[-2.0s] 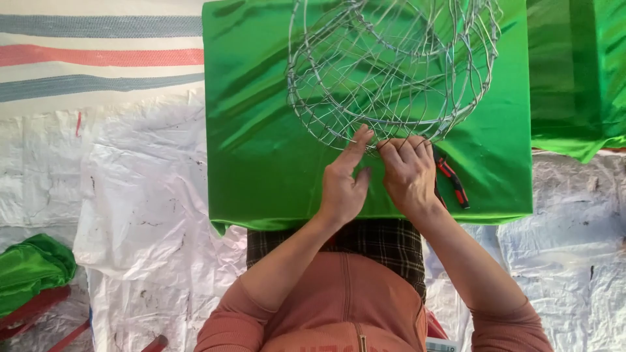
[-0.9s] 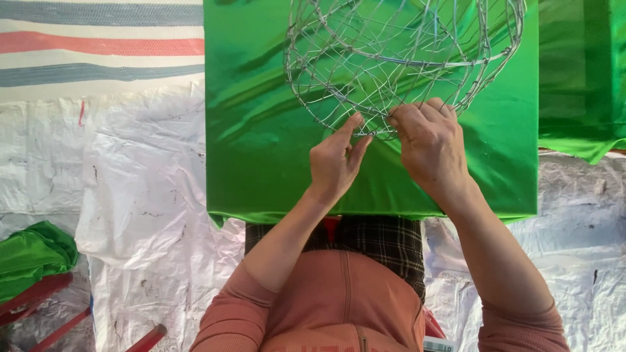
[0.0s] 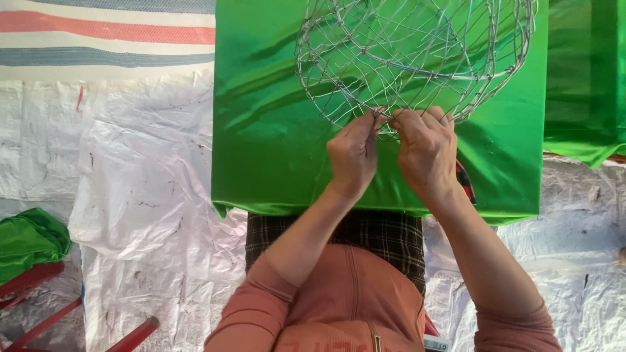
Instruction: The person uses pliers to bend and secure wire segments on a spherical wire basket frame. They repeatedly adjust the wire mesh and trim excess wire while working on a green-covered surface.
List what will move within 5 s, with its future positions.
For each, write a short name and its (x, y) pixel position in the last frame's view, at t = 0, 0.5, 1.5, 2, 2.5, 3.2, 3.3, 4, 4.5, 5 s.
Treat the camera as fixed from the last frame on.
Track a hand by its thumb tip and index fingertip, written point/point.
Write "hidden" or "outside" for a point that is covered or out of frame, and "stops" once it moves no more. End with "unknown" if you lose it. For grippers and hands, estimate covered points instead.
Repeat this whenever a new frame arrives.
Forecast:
silver wire basket frame: (415, 47) (416, 40) (414, 38) (415, 40) (416, 45) (412, 52) (413, 54) (430, 48) (414, 55) (414, 45)
red and black pliers: (462, 178) (462, 178) (462, 178) (462, 178) (462, 178) (454, 158) (455, 161) (429, 212) (413, 188) (415, 172)
left hand: (381, 120)/(383, 113) (367, 140)/(377, 117) (384, 133)/(392, 129) (385, 135)/(385, 135) (391, 141)/(385, 143) (390, 159)/(389, 143) (390, 162)/(390, 146) (385, 158)/(397, 150) (365, 164)/(378, 162) (383, 168)/(387, 145)
right hand: (393, 119)/(395, 123) (399, 128)/(396, 132) (394, 144)/(405, 140) (393, 123)/(411, 126) (404, 130)/(414, 124) (434, 170)/(447, 167) (437, 169)/(447, 167) (404, 247)/(401, 230) (382, 231)/(385, 227) (393, 215)/(393, 209)

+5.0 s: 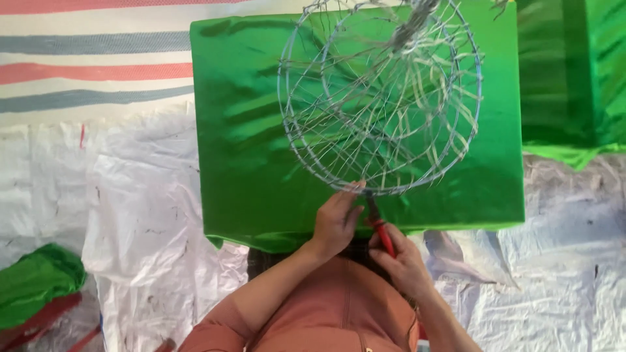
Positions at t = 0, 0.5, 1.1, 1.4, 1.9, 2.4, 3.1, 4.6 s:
silver wire basket frame: (381, 90) (392, 86) (428, 92) (417, 87) (412, 87) (406, 90) (406, 90) (396, 86)
red and black pliers: (379, 230) (398, 226) (393, 238) (390, 230) (401, 229) (426, 235) (456, 190) (466, 201)
left hand: (360, 206)/(363, 185) (387, 195)/(392, 179) (393, 205)/(399, 202) (386, 207)/(398, 189) (385, 208)/(396, 180) (354, 206)/(364, 186) (367, 216)/(363, 182) (407, 178)/(422, 172)
right hand: (373, 252)/(373, 245) (386, 245)/(394, 244) (381, 257)/(384, 251) (380, 256)/(378, 252) (382, 258)/(381, 243) (411, 260)/(412, 233) (445, 196)/(456, 189) (414, 179)/(441, 173)

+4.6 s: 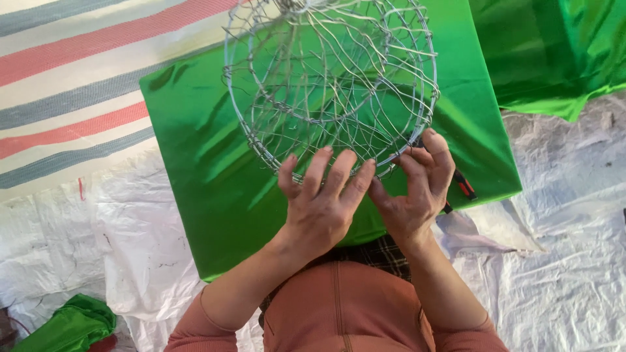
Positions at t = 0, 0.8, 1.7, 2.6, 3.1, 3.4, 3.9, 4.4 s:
left hand: (357, 174)/(370, 164) (356, 172)/(367, 166) (368, 171)/(366, 161) (294, 192)/(280, 168) (285, 195)/(263, 171) (300, 218)/(284, 197) (298, 200)/(285, 184) (284, 196)/(259, 175)
right hand: (371, 171)/(396, 156) (371, 168)/(388, 150) (403, 148)/(427, 126) (378, 187)/(385, 178) (399, 172)/(413, 153) (389, 204)/(391, 198) (375, 199)/(387, 175) (404, 192)/(429, 166)

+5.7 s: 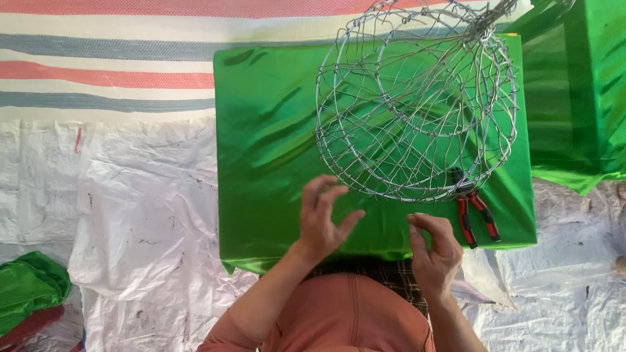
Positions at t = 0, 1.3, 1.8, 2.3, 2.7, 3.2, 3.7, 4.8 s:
silver wire basket frame: (418, 101) (418, 101) (423, 80) (405, 74) (406, 76) (407, 74) (408, 78) (408, 85)
left hand: (364, 209)/(346, 186) (317, 73)/(303, 48) (342, 109)/(342, 74) (366, 135)/(365, 125) (371, 133)/(373, 119) (376, 132)/(375, 115) (387, 146)/(375, 131) (332, 166)/(336, 160)
right hand: (415, 227)/(415, 218) (538, 161)/(536, 129) (534, 91)/(543, 60) (507, 38)/(498, 13) (509, 40)/(499, 16) (509, 37)/(526, 6) (415, 152)/(425, 145) (471, 180)/(491, 172)

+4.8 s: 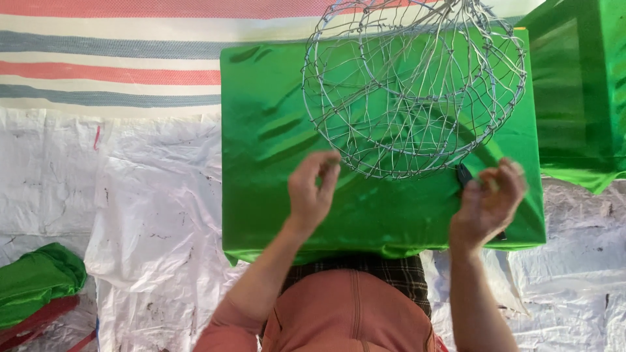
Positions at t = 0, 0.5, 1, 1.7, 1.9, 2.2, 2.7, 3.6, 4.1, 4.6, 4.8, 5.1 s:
silver wire basket frame: (414, 83) (414, 83) (414, 83) (414, 83) (414, 83) (414, 83) (414, 83) (423, 72) (404, 82) stops
left hand: (335, 162)/(340, 156) (356, 180)/(343, 159) (348, 185)/(345, 167) (350, 189)/(341, 168) (338, 187)/(333, 167) (314, 168)/(295, 148) (286, 86)/(275, 77) (324, 145)/(320, 120) (297, 166)/(273, 137) (360, 171)/(343, 138) (383, 174)/(375, 137) (380, 163)/(375, 144)
right hand: (476, 178)/(496, 169) (431, 193)/(451, 183) (410, 199)/(412, 190) (409, 197)/(419, 179) (423, 202)/(441, 188) (437, 197)/(461, 178) (522, 145)/(536, 131) (558, 64)/(551, 46) (545, 62)/(561, 37) (462, 151)/(463, 144) (398, 169)/(402, 172) (390, 164)/(391, 159)

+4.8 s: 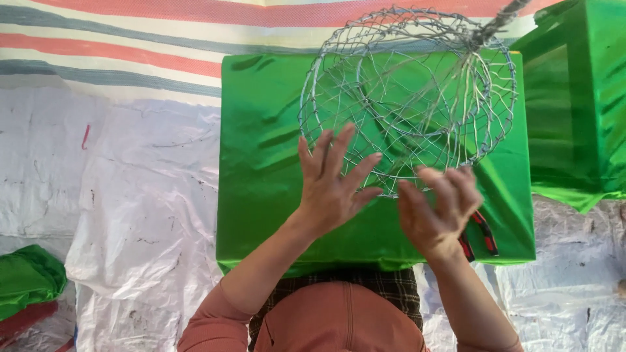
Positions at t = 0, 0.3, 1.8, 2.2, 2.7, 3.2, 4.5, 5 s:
silver wire basket frame: (407, 102) (409, 101) (410, 103) (412, 103) (422, 99) (425, 96) (421, 107) (423, 109)
left hand: (385, 188)/(380, 152) (382, 177)/(379, 159) (329, 189)/(316, 172) (314, 188)/(303, 173) (367, 183)/(342, 164) (353, 178)/(340, 161) (344, 187)/(347, 179) (358, 178)/(357, 179)
right hand: (400, 183)/(404, 186) (392, 178)/(394, 173) (391, 173)/(392, 173) (402, 167)/(398, 168) (421, 153)/(420, 157) (424, 158)/(418, 164) (384, 205)/(381, 193) (387, 199)/(385, 202)

